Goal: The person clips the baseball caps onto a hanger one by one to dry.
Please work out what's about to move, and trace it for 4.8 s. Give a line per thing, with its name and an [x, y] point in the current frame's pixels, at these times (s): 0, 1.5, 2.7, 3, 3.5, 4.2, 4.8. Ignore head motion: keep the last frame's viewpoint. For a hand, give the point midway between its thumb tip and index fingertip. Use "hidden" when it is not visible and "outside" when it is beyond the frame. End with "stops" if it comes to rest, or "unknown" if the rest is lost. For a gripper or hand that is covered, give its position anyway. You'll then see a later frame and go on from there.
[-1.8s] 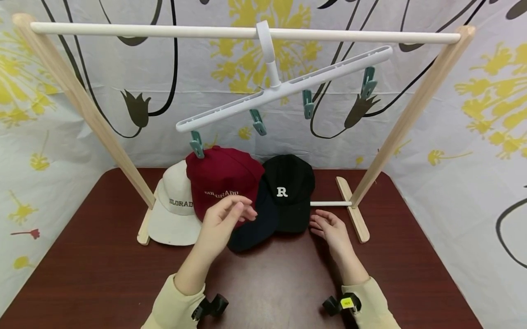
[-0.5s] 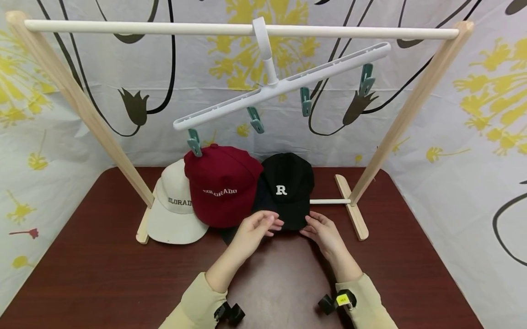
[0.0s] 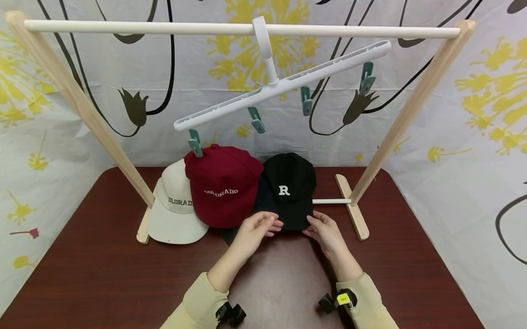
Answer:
black baseball cap with white R: [290, 190] [300, 191] [305, 191] stops
left hand: [281, 218] [291, 230] [285, 226] [282, 221] [285, 217] [287, 216] [285, 211]
right hand: [314, 214] [330, 212] [340, 210] [343, 210] [344, 211] [344, 213] [342, 215]

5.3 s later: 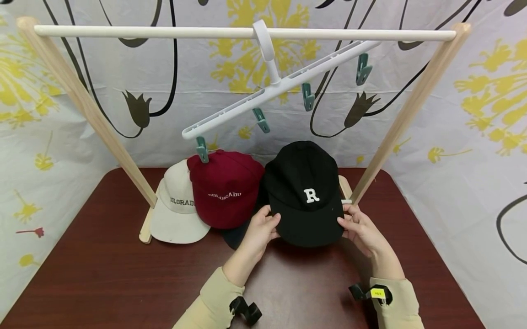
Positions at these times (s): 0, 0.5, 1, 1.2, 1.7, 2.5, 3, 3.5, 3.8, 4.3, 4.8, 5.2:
black baseball cap with white R: [303, 193] [306, 195] [306, 194] [307, 192] [306, 189] [305, 186] [305, 186] [306, 183] stops
left hand: [286, 213] [290, 215] [289, 215] [288, 214] [288, 214] [287, 220] [281, 218] [276, 207] [272, 199] [268, 188] [260, 170] [255, 155]
right hand: [342, 216] [341, 214] [342, 210] [342, 209] [343, 206] [346, 201] [347, 197] [349, 194] [351, 192] [354, 190] [353, 193] [351, 193]

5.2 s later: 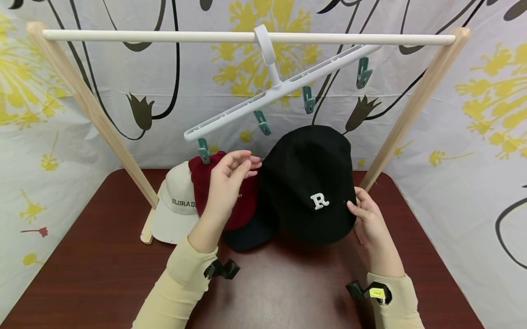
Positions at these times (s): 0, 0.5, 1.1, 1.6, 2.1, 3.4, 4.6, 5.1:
left hand: [255, 157] [256, 141] [261, 130] [262, 122] [268, 120] [269, 125] stops

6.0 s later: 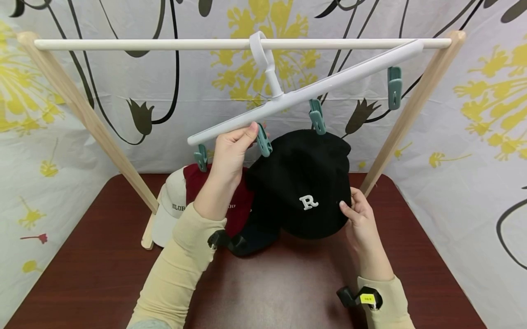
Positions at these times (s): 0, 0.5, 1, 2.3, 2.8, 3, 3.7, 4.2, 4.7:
left hand: [266, 127] [268, 127] [269, 127] [268, 128] [268, 129] [269, 128] [269, 129] [264, 131] [256, 139]
right hand: [345, 196] [347, 196] [348, 195] [342, 196] [333, 201] [328, 205] [321, 209] [324, 208] [330, 208]

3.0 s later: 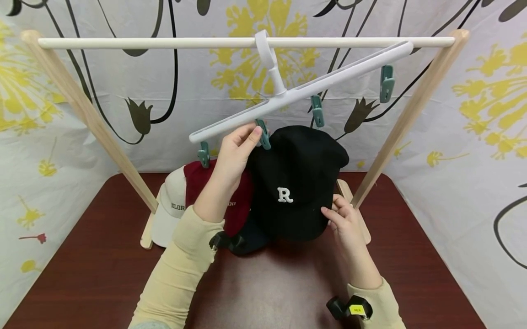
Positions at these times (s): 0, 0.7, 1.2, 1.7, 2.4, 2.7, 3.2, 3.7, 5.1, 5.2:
left hand: [268, 127] [268, 128] [263, 130] [255, 137] [242, 147] [235, 153] [229, 165] [230, 186] [236, 221] [237, 224]
right hand: [327, 204] [320, 207] [323, 206] [329, 207] [341, 205] [345, 204] [341, 211] [326, 221] [279, 245] [277, 248]

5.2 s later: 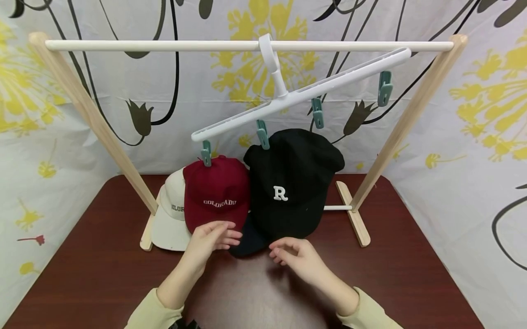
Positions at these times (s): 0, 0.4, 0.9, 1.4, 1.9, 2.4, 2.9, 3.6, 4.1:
navy baseball cap: [250, 237] [250, 237] [250, 237] [250, 237] [250, 237] [250, 237] [250, 237] [250, 237] [261, 243]
left hand: [236, 225] [239, 234] [240, 239] [241, 241] [239, 243] [237, 246] [231, 250] [239, 256] [244, 253]

